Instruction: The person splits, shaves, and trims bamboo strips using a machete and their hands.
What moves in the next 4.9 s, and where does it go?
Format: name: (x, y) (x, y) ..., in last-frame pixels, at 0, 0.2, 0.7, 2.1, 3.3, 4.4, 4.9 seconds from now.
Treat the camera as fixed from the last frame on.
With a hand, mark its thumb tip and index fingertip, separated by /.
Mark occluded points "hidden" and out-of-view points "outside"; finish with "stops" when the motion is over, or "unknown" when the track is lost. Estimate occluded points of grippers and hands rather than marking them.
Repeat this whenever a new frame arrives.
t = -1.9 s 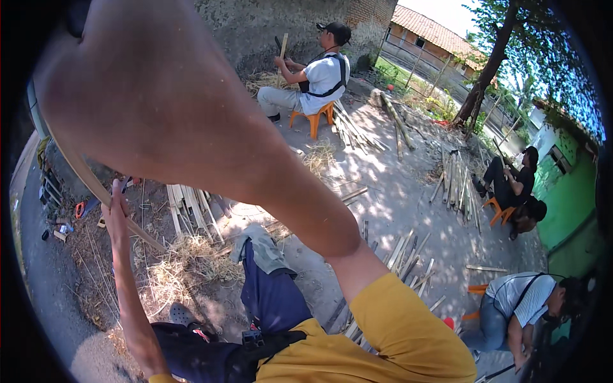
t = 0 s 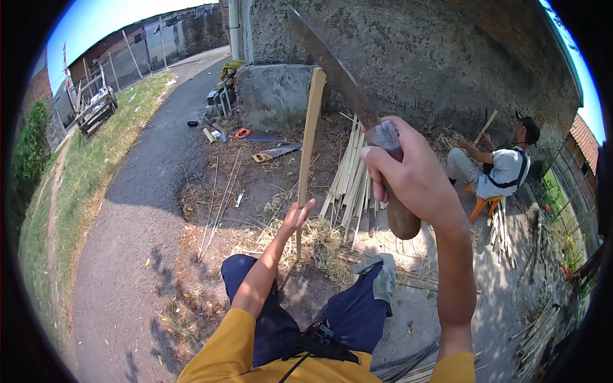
wooden-handled machete: (356, 101) (352, 115) (458, 177) hidden (440, 161) (448, 157) (435, 178)
long bamboo strip: (306, 168) (303, 169) (319, 151) (327, 154) (324, 177) (330, 185) (331, 187)
left hand: (314, 198)/(304, 212) (311, 200)/(304, 216) (328, 166)/(317, 184) (330, 177)/(319, 182) (330, 204)/(322, 214) (335, 208)/(330, 189) (341, 211)/(338, 207)
right hand: (365, 135)/(369, 147) (353, 150)/(358, 157) (438, 90)/(435, 123) unknown

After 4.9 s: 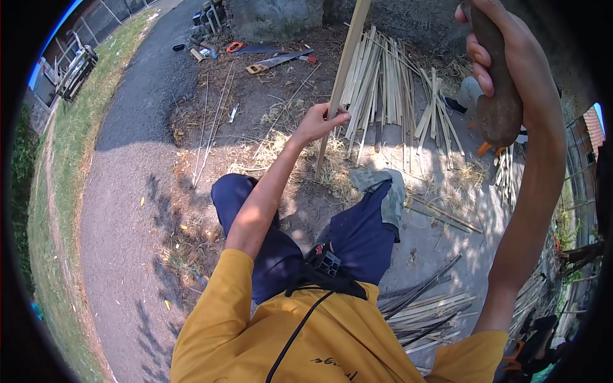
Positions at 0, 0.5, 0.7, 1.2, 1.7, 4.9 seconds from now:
wooden-handled machete: (498, 81) (569, 106) outside outside outside (545, 103)
long bamboo strip: (338, 88) (326, 50) (321, 66) (309, 64) (290, 76) (333, 74)
left hand: (350, 116)/(346, 112) (336, 51)/(325, 76) (318, 98)/(310, 122) (317, 97)/(306, 115) (311, 105)/(300, 121) (340, 90)/(327, 109)

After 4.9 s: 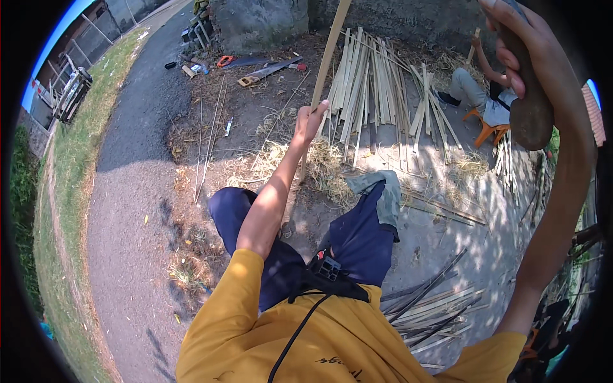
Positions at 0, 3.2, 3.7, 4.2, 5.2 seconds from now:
wooden-handled machete: (530, 96) (507, 99) (438, 25) (548, 117) outside
long bamboo strip: (320, 84) (331, 96) (314, 95) (324, 77) (290, 73)
left hand: (328, 100)/(317, 120) (340, 114)/(332, 131) (317, 123)/(311, 140) (337, 82)/(326, 101) (309, 117)/(304, 132)
right hand: (484, 2)/(509, 39) outside/(485, 32) (423, 38)/(441, 70) (503, 5)/(522, 48) (443, 20)/(444, 48)

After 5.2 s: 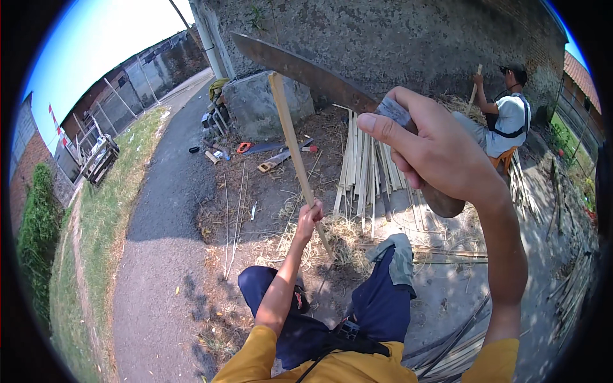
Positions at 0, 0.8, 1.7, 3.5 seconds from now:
wooden-handled machete: (345, 93) (343, 133) (321, 140) (499, 158)
long bamboo strip: (298, 163) (305, 184) (312, 187) (322, 162)
left hand: (319, 200)/(317, 213) (327, 217)/(320, 227) (328, 221)/(321, 230) (337, 165)/(335, 186)
right hand: (366, 121)/(386, 132) (368, 234)/(384, 215) (355, 250)/(374, 223) (413, 109)/(422, 106)

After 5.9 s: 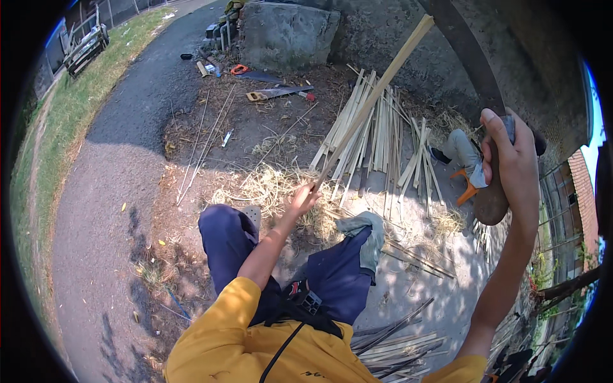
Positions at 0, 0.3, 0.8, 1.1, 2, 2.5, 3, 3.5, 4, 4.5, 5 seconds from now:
wooden-handled machete: (484, 81) (524, 159) (487, 161) (471, 71) (499, 157) (475, 68) (463, 62) (453, 57) (462, 73) (501, 72) hidden
long bamboo strip: (356, 123) (348, 123) (337, 145) (355, 104) (344, 133) (346, 105) (349, 107) (368, 100) (343, 92) (336, 93) (352, 137)
left hand: (319, 188)/(316, 178) (311, 168)/(312, 167) (311, 187)/(304, 173) (316, 178)/(317, 175) (286, 192)/(270, 172) (320, 165)/(317, 163) (330, 123)/(324, 109) (259, 179)/(252, 162) (326, 140)/(323, 137) (323, 140)/(320, 140) (340, 150)/(338, 143)
right hand: (487, 108)/(486, 127) (501, 88)/(497, 102) (472, 94)/(475, 111) (479, 102)/(482, 127) (479, 89)/(480, 107) (486, 105)/(486, 130) unknown

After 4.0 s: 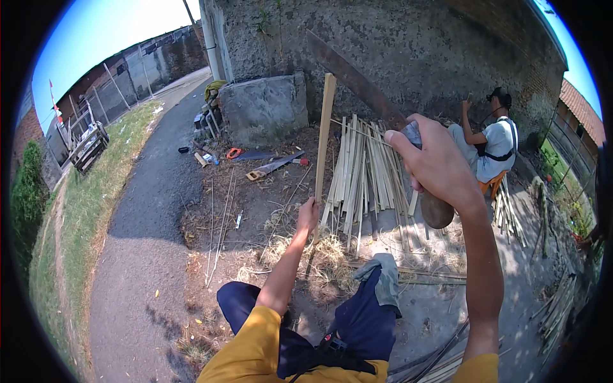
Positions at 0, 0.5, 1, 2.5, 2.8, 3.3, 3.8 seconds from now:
wooden-handled machete: (381, 105) (402, 87) hidden (441, 153) (417, 159) (333, 173) (368, 163)
long bamboo strip: (322, 153) (313, 158) (337, 194) (308, 215) (314, 230) (323, 238) (331, 235)
left hand: (322, 202)/(318, 199) (315, 204)/(313, 205) (330, 209)/(327, 203) (324, 240)/(333, 238) (327, 251)/(336, 248) (333, 255)/(340, 252) (338, 257)/(345, 254)
right hand: (394, 131)/(407, 142) (413, 108)/(424, 99) unknown

